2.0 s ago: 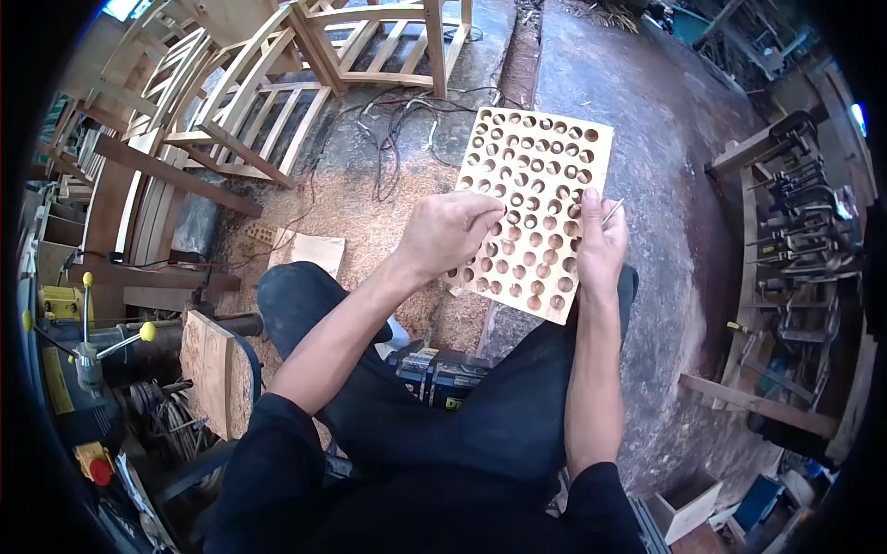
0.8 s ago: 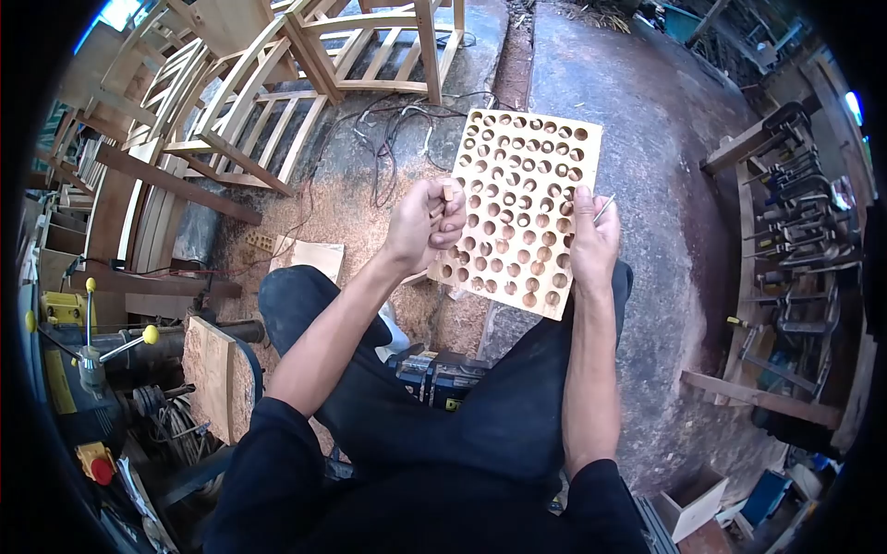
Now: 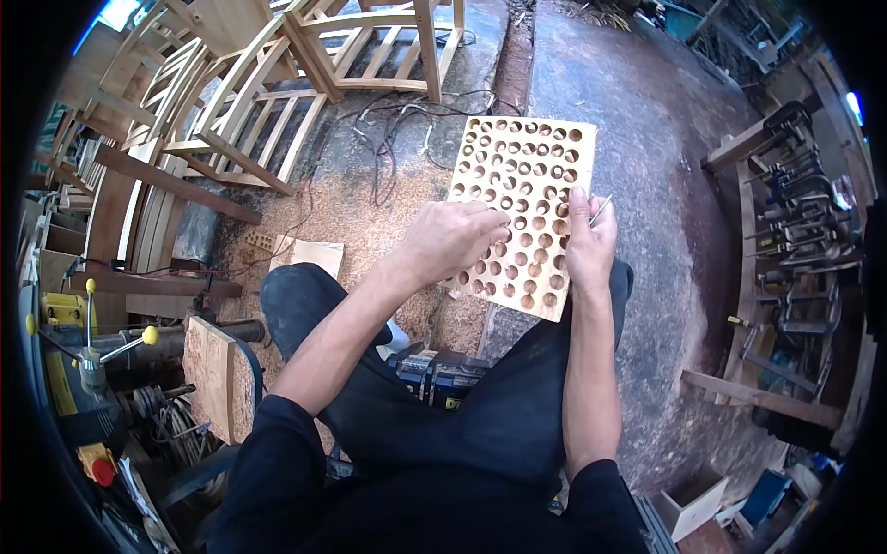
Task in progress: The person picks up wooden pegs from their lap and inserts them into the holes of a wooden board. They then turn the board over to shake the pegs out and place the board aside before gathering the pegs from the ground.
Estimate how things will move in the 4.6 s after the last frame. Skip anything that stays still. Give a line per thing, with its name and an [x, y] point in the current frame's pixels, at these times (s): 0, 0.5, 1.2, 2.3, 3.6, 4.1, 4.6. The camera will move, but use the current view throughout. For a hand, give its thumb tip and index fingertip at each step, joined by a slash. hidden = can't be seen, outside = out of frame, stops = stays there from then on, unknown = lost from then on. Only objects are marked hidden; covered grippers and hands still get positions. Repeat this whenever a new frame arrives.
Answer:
wooden board with drilled holes: [520, 215] [520, 210] [515, 211] [515, 211] [517, 211] [522, 210] [490, 235]
left hand: [500, 233]/[505, 222] [479, 191]/[488, 201] [493, 224]/[491, 213] [476, 188]/[485, 198] [514, 230]/[511, 222] [515, 224]/[510, 218] [336, 231]/[353, 240]
right hand: [577, 190]/[582, 214] [575, 190]/[579, 213] [575, 189]/[576, 215] [575, 190]/[575, 213] [580, 189]/[575, 213] [576, 189]/[578, 214] [567, 226]/[558, 239]

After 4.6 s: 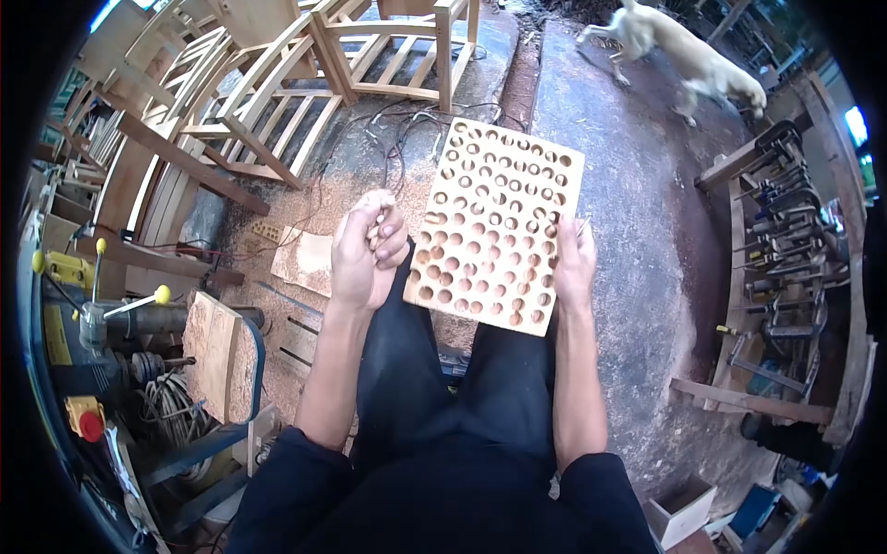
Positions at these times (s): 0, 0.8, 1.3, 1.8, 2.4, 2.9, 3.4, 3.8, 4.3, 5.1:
wooden board with drilled holes: [496, 226] [429, 313] stops
handful of wooden pegs: [376, 231] [366, 334] hidden hidden hidden hidden [367, 321] hidden hidden hidden
left hand: [370, 198]/[385, 207] [361, 304]/[373, 323] [342, 304]/[353, 314] [382, 334]/[380, 320] [365, 338]/[375, 316] [376, 323]/[374, 311] [352, 307]/[375, 313] [420, 314]/[419, 316] [417, 321]/[421, 312] [416, 316]/[413, 302]
right hand: [565, 214]/[557, 226] [510, 229]/[514, 244] [448, 229]/[452, 228] [457, 232]/[464, 229] [437, 216]/[442, 216] [424, 210]/[428, 202] [470, 295]/[463, 279] [476, 313]/[469, 298] [473, 291]/[474, 289] [462, 308]/[458, 306]

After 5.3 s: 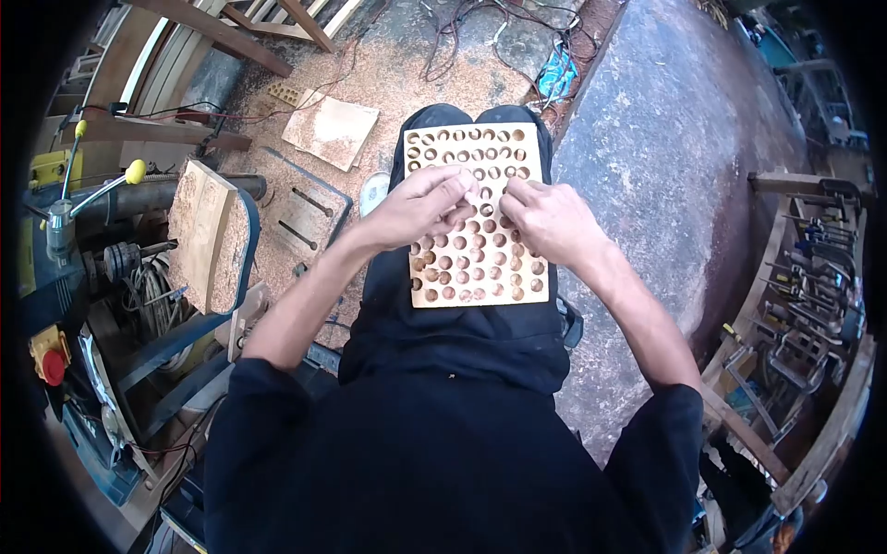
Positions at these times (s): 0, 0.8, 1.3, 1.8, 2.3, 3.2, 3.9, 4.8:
handful of wooden pegs: hidden hidden hidden [460, 216] hidden hidden hidden [433, 188]
left hand: [469, 182]/[470, 204] [474, 222]/[479, 216] [486, 219]/[479, 211] [468, 185]/[485, 200] [510, 194]/[514, 187] [508, 200]/[502, 193] [502, 194]/[501, 187] [432, 151]/[458, 162]
right hand: [518, 221]/[517, 213] [526, 204]/[531, 200] [521, 186]/[522, 180] [522, 194]/[529, 193] [539, 191]/[541, 185] [565, 181]/[557, 185] [537, 180]/[527, 193] [527, 173]/[530, 177]

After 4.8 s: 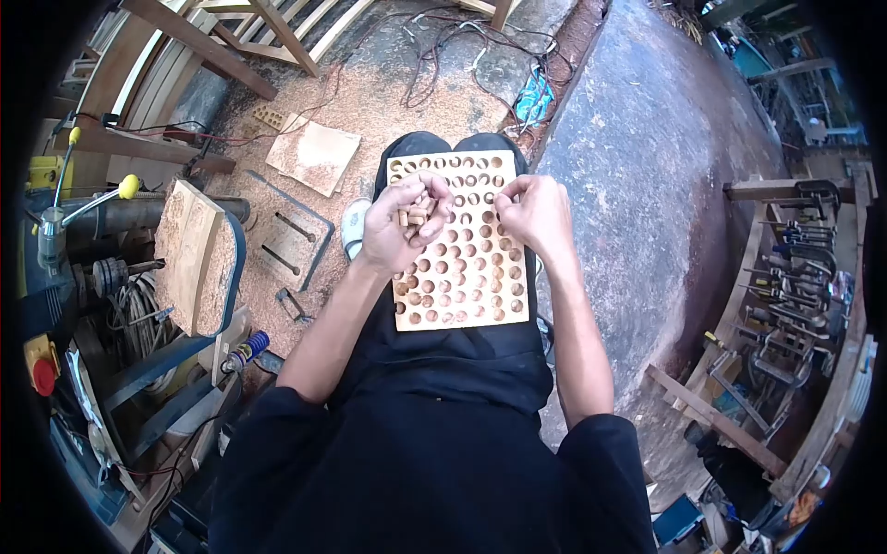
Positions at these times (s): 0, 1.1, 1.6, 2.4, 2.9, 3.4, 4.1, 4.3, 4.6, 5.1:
left hand: [416, 178]/[440, 189] [479, 207]/[477, 194] [485, 197]/[483, 183] [480, 167]/[473, 156] [461, 126]/[461, 136] [369, 145]/[378, 163] [384, 177]/[392, 168] [384, 179]/[390, 171] [386, 175]/[382, 171] [412, 273]/[411, 261]
right hand: [506, 197]/[508, 201] [552, 188]/[543, 196] [508, 186]/[506, 184] [499, 181]/[504, 181] [505, 191]/[512, 187] [515, 197]/[514, 195] [505, 190]/[521, 183] [508, 191]/[520, 180] [470, 238]/[473, 228] [465, 255]/[460, 237]

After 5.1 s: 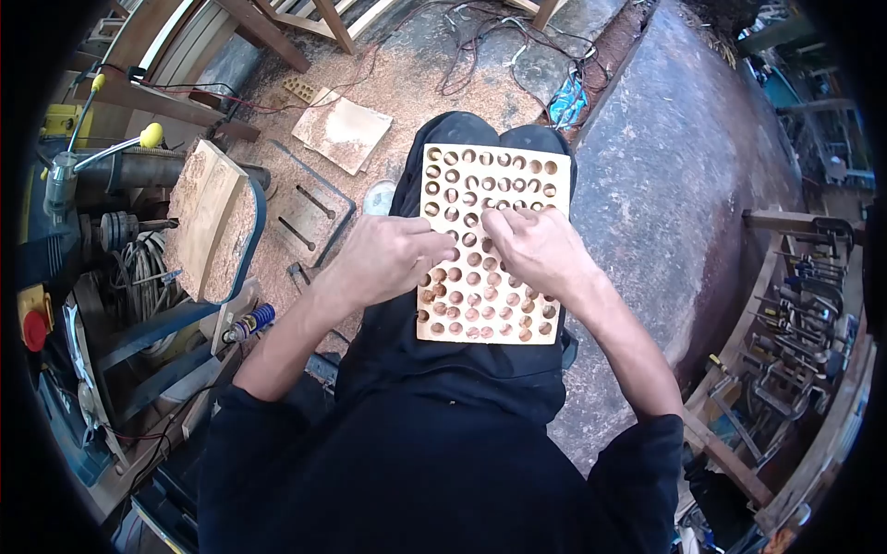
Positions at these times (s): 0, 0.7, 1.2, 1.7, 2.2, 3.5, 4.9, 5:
handful of wooden pegs: hidden hidden [386, 272] [409, 275] [404, 222] hidden [428, 212] [419, 213]
small bunch of wooden pegs: hidden hidden [519, 266] hidden hidden hidden [574, 261] [554, 258]
left hand: [447, 259]/[448, 246] [447, 244]/[449, 230] [382, 242]/[405, 247] [390, 224]/[441, 276] [442, 221]/[443, 210] [458, 227]/[469, 218] [461, 206]/[463, 197] [429, 192]/[437, 204]
right hand: [500, 247]/[498, 228] [475, 254]/[480, 242] [532, 237]/[512, 247] [499, 241]/[492, 232] [498, 228]/[506, 224] [500, 227]/[506, 218] [591, 223]/[566, 245] [569, 217]/[539, 243]

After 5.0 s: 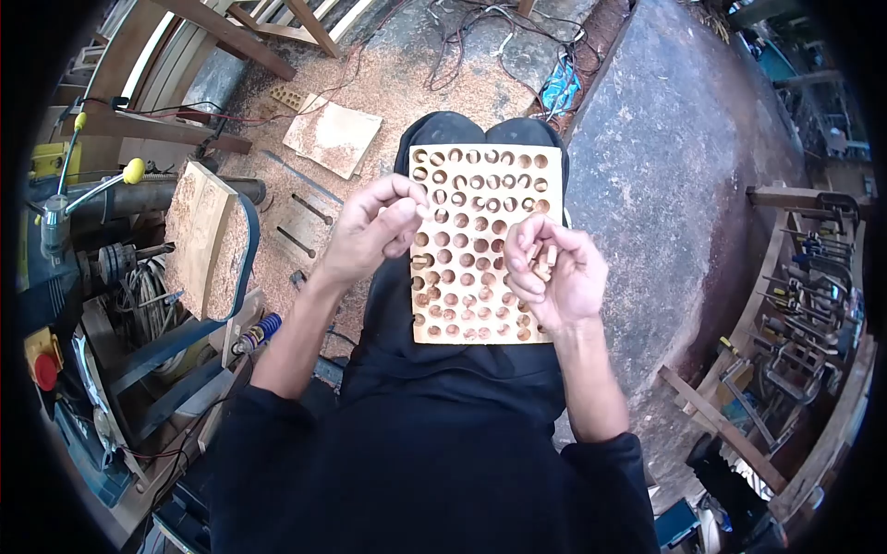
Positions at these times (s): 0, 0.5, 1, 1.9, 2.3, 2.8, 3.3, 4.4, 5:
handful of wooden pegs: [402, 222] [363, 232] [361, 237] [357, 247] [337, 262] [362, 264] [365, 259] [364, 237] [415, 131]
small bunch of wooden pegs: [545, 260] hidden hidden hidden hidden hidden hidden hidden [487, 116]
left hand: [409, 200]/[419, 212] [395, 209]/[393, 201] [412, 218]/[412, 212] [352, 213]/[370, 226] [323, 215]/[341, 239] [362, 217]/[369, 248] [367, 223]/[372, 246] [363, 200]/[372, 217] [418, 115]/[427, 119]
right hand: [558, 215]/[527, 246] [452, 236]/[451, 228] [443, 218]/[448, 220] [452, 211]/[462, 226] [444, 208]/[447, 199] [458, 219]/[454, 214] [454, 223]/[456, 219] [483, 171]/[484, 185] [479, 103]/[474, 108]

